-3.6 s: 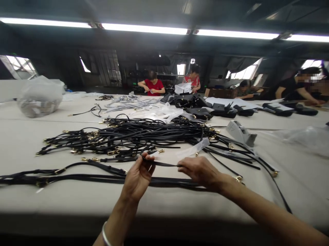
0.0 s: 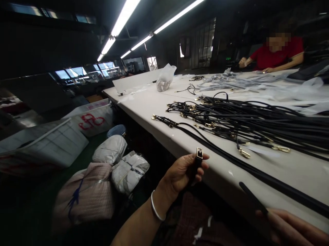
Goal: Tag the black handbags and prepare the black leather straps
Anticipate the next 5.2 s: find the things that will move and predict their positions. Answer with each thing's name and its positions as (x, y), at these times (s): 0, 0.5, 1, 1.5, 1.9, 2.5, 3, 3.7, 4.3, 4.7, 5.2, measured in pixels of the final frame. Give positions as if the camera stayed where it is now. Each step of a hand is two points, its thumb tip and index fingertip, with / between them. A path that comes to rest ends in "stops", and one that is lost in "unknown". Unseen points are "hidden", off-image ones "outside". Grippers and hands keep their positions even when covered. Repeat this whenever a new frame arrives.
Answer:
long black leather strap: hidden hidden (238, 198) (236, 192) (291, 219) outside outside outside (265, 222) (254, 207) (275, 216)
short black strap with gold buckle: (198, 157) (210, 173) (225, 181) (239, 197) (261, 218) outside outside outside (296, 245) (282, 230) (256, 207)
left hand: (198, 155)/(205, 158) (213, 170)/(212, 172) (227, 183)/(220, 181) (244, 201)/(239, 193) (278, 229)/(280, 221) outside outside/(312, 244) outside/(304, 234) outside/(312, 234) outside/(290, 235) (277, 230)/(264, 219)

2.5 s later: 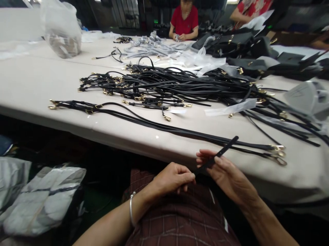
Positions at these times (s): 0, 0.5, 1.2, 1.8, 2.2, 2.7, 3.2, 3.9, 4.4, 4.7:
long black leather strap: (218, 154) (218, 163) (220, 175) (178, 170) (172, 163) (179, 168) (183, 176) (175, 174) (171, 173) (182, 177)
short black strap with gold buckle: (194, 174) (193, 172) (194, 171) (191, 174) (186, 168) (169, 169) (170, 172) (169, 174) (164, 171) (169, 176)
left hand: (196, 176)/(195, 187) (195, 172)/(198, 164) (194, 175)/(196, 160) (201, 178)/(198, 160) (191, 178)/(189, 170) (182, 174)/(177, 169) (182, 182)/(178, 171) (183, 182)/(182, 173) (175, 177)/(172, 171) (167, 175)/(165, 172)
right hand: (216, 155)/(203, 150) (205, 166)/(200, 167) (200, 174)/(194, 166) (193, 166)/(191, 153) (189, 167)/(187, 156) (174, 167)/(170, 172) (184, 176)/(194, 188) (175, 176)/(187, 189) (173, 173)/(186, 184) (186, 164)/(183, 182)

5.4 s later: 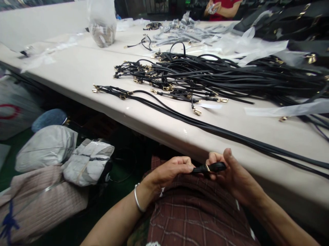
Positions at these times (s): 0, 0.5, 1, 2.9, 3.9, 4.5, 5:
long black leather strap: (216, 167) (200, 171) (203, 168) (151, 142) (248, 132) stops
short black strap with gold buckle: (203, 169) (183, 164) (184, 167) (139, 136) (111, 90) stops
short black strap with gold buckle: (208, 98) (208, 98) (208, 98) (208, 98) (208, 98) (209, 103) (203, 122)
left hand: (195, 169)/(188, 170) (186, 163)/(175, 164) (188, 159)/(190, 168) (139, 136)/(140, 135) (151, 92)/(153, 85) (203, 115)/(206, 117) (203, 110)/(203, 112)
right hand: (226, 148)/(215, 169) (209, 172)/(207, 175) (213, 163)/(209, 179) unknown

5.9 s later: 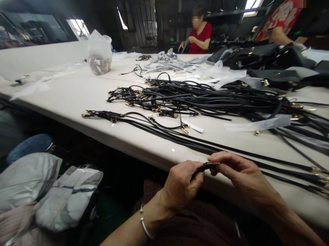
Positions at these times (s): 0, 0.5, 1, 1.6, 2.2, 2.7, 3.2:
short black strap with gold buckle: (207, 166) (207, 172) (202, 167) (192, 166) (187, 155) (183, 146) (180, 137)
long black leather strap: hidden hidden hidden hidden hidden (245, 109) (234, 93)
left hand: (202, 172)/(207, 167) (198, 178)/(199, 173) (202, 173)/(202, 169) (194, 164)/(191, 176) unknown
right hand: (216, 164)/(213, 163) (221, 169)/(223, 176) (212, 161)/(209, 159) (194, 163)/(195, 164) (267, 109)/(264, 111) (246, 110)/(243, 108) (235, 94)/(232, 97)

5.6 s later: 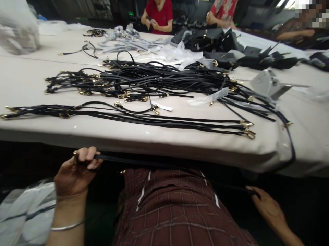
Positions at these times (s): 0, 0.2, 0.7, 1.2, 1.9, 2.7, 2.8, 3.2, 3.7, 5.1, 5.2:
short black strap with gold buckle: (77, 159) (69, 161) (45, 187) (112, 184) (114, 147) (145, 152) (152, 154) (167, 153) (181, 158) stops
long black leather strap: (164, 168) (161, 168) (137, 179) (108, 152) (143, 149) (166, 151) (165, 155) (169, 150) (198, 144) (205, 164) (203, 168)
left hand: (78, 158)/(78, 161) (73, 164)/(72, 168) (38, 187)/(53, 194) (104, 186)/(114, 192) (113, 148)/(126, 149) (141, 153)/(148, 149) (148, 154)/(154, 150) (171, 157)/(172, 156) (183, 158)/(182, 165) (183, 161)/(183, 151) (183, 160)/(182, 151)
right hand: (250, 188)/(244, 187) (233, 178)/(228, 176) (187, 173)/(183, 172) (134, 179)/(137, 189) (146, 153)/(155, 159) (166, 150)/(175, 158) (163, 152)/(173, 160) (158, 148)/(155, 143) (201, 128)/(188, 130) (191, 165)/(185, 157) (190, 166)/(184, 157)

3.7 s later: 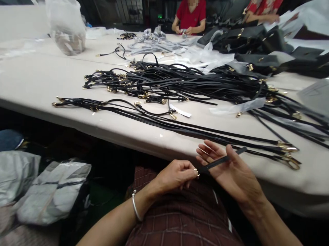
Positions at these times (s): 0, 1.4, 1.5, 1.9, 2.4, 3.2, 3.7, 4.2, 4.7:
short black strap with gold buckle: (196, 172) (197, 172) (195, 171) (201, 177) (196, 169) (175, 171) (172, 170) (168, 170) (168, 167)
long black leather strap: (218, 161) (225, 187) (222, 192) (194, 170) (176, 167) (186, 172) (180, 172) (173, 171) (179, 163)
left hand: (199, 173)/(196, 179) (198, 176)/(199, 165) (198, 174)/(198, 164) (210, 178)/(198, 170) (198, 176)/(197, 168) (191, 181)/(187, 169) (178, 179)/(177, 165) (176, 175)/(174, 165) (169, 170)/(163, 168)
right hand: (226, 144)/(208, 143) (207, 183)/(201, 172) (207, 185)/(200, 173) (199, 167)/(195, 164) (196, 162)/(190, 154) (187, 170)/(204, 180) (179, 168)/(191, 179) (176, 169)/(183, 179) (182, 174)/(173, 167)

